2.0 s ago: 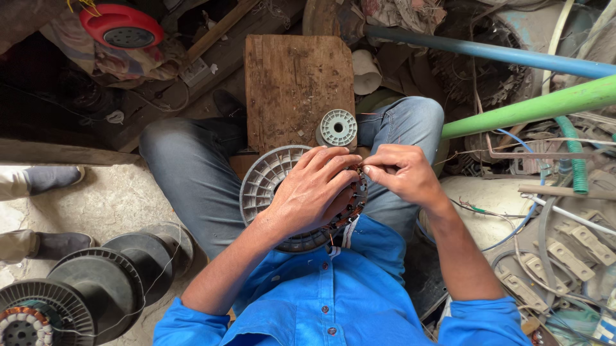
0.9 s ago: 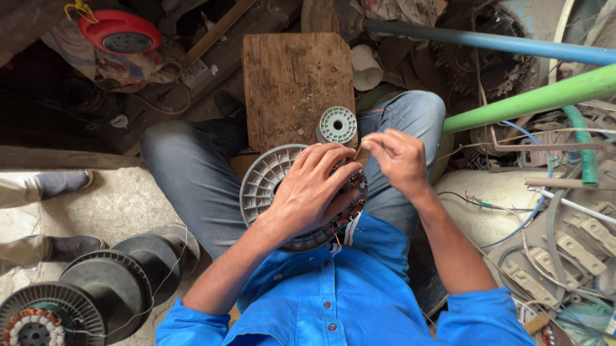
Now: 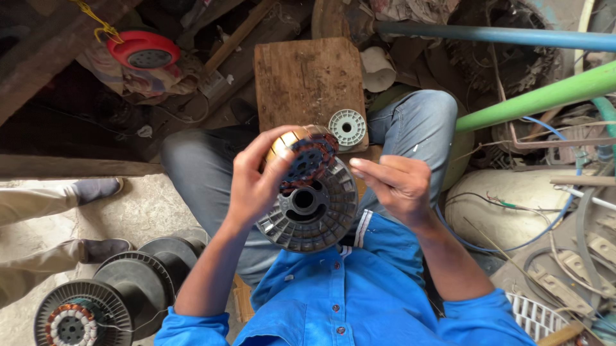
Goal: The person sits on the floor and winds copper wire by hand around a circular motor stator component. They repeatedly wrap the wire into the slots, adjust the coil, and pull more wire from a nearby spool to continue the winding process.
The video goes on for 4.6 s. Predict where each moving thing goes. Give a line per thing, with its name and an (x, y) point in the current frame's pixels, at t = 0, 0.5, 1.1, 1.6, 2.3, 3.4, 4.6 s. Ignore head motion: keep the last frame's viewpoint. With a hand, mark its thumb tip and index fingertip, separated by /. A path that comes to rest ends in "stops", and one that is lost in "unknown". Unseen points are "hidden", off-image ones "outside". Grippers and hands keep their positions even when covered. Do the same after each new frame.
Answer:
round motor stator with copper coils: (303, 159) (307, 157) (309, 163) (330, 166) (330, 174) stops
thin copper wire strand: (350, 164) (359, 167) (360, 145) (364, 161) (367, 170) (379, 172) (375, 111)
left hand: (293, 151)/(298, 130) (315, 149)/(299, 128) (321, 153)/(303, 136) (346, 160)/(337, 132) (349, 178)/(330, 147) (340, 168)/(352, 150) (343, 168)/(353, 129)
right hand: (357, 172)/(357, 160) (361, 168)/(364, 163) (365, 149)/(363, 141) (364, 170)/(370, 150) (375, 174)/(373, 167) (387, 175)/(384, 173) (382, 103)/(389, 103)

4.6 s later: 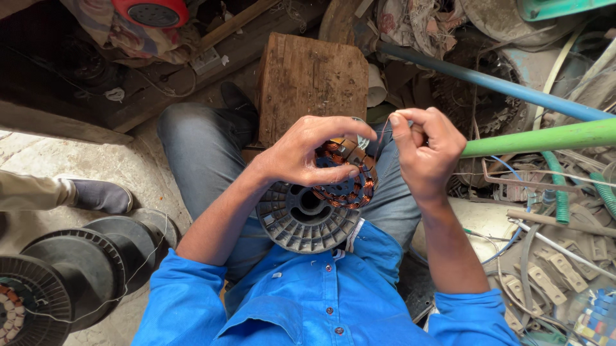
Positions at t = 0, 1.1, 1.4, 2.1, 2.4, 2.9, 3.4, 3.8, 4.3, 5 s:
thin copper wire strand: (387, 123) (377, 152) (378, 167) (380, 183) (381, 168) (372, 173) (363, 168) (362, 163) (369, 183) (376, 177)
left hand: (353, 172)/(371, 135) (352, 169)/(364, 150) (353, 170)/(364, 152) (352, 168)/(363, 150) (353, 164)/(362, 145) (353, 164)/(364, 144) (360, 164)/(367, 144) (361, 162)/(367, 140) (360, 170)/(368, 147) (357, 176)/(356, 147)
right hand: (395, 117)/(401, 119) (361, 182)/(375, 154) (375, 184)/(383, 167) (371, 197)/(383, 169) (381, 171)/(386, 161) (375, 180)/(380, 172) (359, 172)/(367, 166) (361, 168)/(370, 162) (367, 196)/(377, 188) (373, 186)/(382, 178)

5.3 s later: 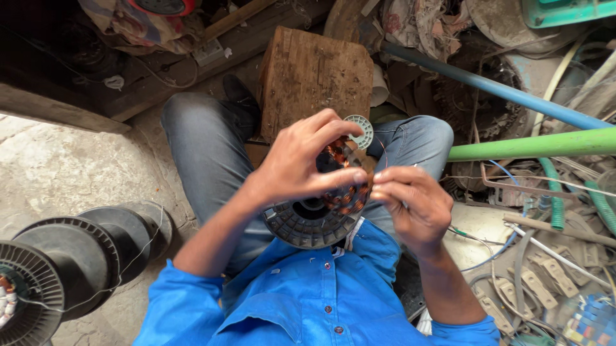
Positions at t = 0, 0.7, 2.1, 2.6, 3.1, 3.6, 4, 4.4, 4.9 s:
round motor stator with copper coils: (343, 175) (337, 178) (352, 171) (358, 174) (350, 165) (350, 168) (334, 160) stops
thin copper wire strand: (374, 182) (367, 186) (379, 162) (374, 188) (362, 204) (365, 190) (346, 174) (360, 174) (370, 163)
left hand: (361, 177)/(356, 133) (355, 195)/(350, 141) (373, 187)/(349, 153) (367, 194)/(357, 176) (353, 186)/(359, 169) (358, 191)/(353, 168) (336, 171)/(338, 146) (339, 156)/(341, 138) (348, 167)/(340, 145)
right hand: (371, 192)/(380, 185) (363, 200)/(373, 191) (383, 166)/(378, 170) (374, 190)/(383, 183) (363, 207)/(371, 199) (368, 192)/(374, 186) (349, 176)/(353, 173) (361, 176)/(369, 171) (373, 166)/(378, 158)

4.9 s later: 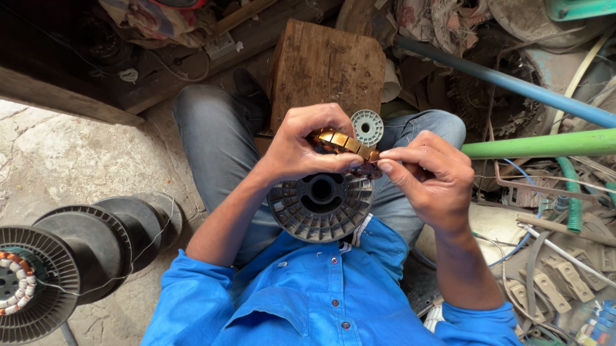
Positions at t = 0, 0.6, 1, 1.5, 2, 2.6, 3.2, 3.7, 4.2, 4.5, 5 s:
round motor stator with copper coils: (346, 153) (351, 160) (353, 157) (363, 149) (363, 151) (358, 146) (356, 150) (358, 153) (360, 154) (364, 163) (367, 171)
thin copper wire strand: (379, 159) (372, 140) (374, 145) (377, 152) (372, 157) (374, 156) (394, 151) (382, 137) (374, 137) (379, 145) (378, 169)
left hand: (357, 162)/(349, 139) (366, 176)/(356, 148) (376, 172)/(368, 143) (376, 157)/(370, 130) (374, 157)/(366, 134) (368, 160)/(373, 129) (365, 158)/(366, 133) (369, 165)/(372, 138) (378, 169)/(368, 141) (383, 183)/(380, 143) (402, 206)/(374, 152)
right hand: (382, 162)/(388, 153) (375, 142)/(379, 137) (377, 150)/(377, 150) (379, 157)/(382, 144) (374, 160)/(377, 150) (381, 168)/(377, 157) (399, 152)/(405, 146) (388, 138)/(393, 130) (377, 140)/(382, 137) (383, 144)/(386, 134) (388, 177)/(388, 170)

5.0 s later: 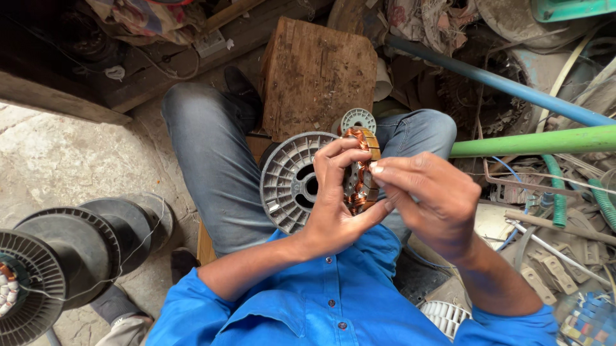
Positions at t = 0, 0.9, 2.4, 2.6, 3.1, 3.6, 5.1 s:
round motor stator with copper coils: (360, 170) (365, 150) (365, 169) (370, 168) (369, 163) (369, 159) (366, 159)
thin copper wire strand: (372, 168) (382, 170) (384, 146) (387, 140) (383, 135) (381, 133) (386, 168)
left hand: (395, 205)/(367, 151) (375, 155)/(370, 124) (374, 181)/(372, 159) (379, 176)/(384, 150) (375, 169)/(380, 152) (379, 162)/(389, 129) (375, 171)/(387, 141)
right hand: (381, 176)/(381, 168) (393, 183)/(393, 173) (388, 149)/(389, 143) (395, 145)/(397, 138) (388, 140)/(390, 131) (389, 139)/(391, 130) (391, 177)/(390, 159)

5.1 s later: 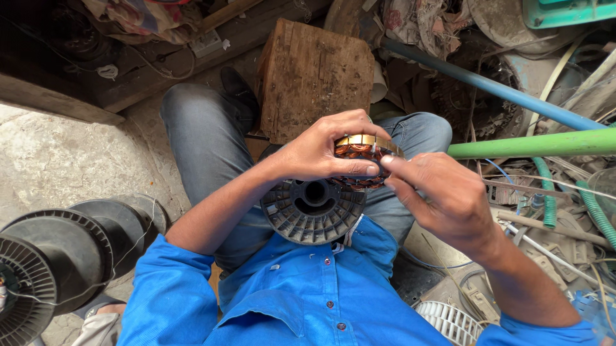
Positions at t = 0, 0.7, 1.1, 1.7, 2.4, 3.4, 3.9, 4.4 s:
round motor stator with copper coils: (366, 161) (349, 157) (332, 170) (336, 166) (341, 170) (343, 177) (347, 175) (345, 173)
thin copper wire strand: (385, 170) (389, 162) (385, 167) (370, 158) (371, 175) (371, 156) (379, 150) (375, 169)
left hand: (374, 173)/(386, 144) (363, 155)/(351, 141) (349, 163)/(338, 147) (358, 152)/(353, 133) (369, 162)/(361, 144) (366, 182)/(360, 153) (374, 176)/(357, 140) (370, 174)/(374, 141)
right hand: (390, 180)/(390, 162) (388, 164)/(399, 157) (386, 173)/(388, 163) (373, 167)/(378, 154) (374, 178)/(378, 172) (375, 166)/(370, 154) (385, 153)/(380, 148) (386, 176)/(380, 166)

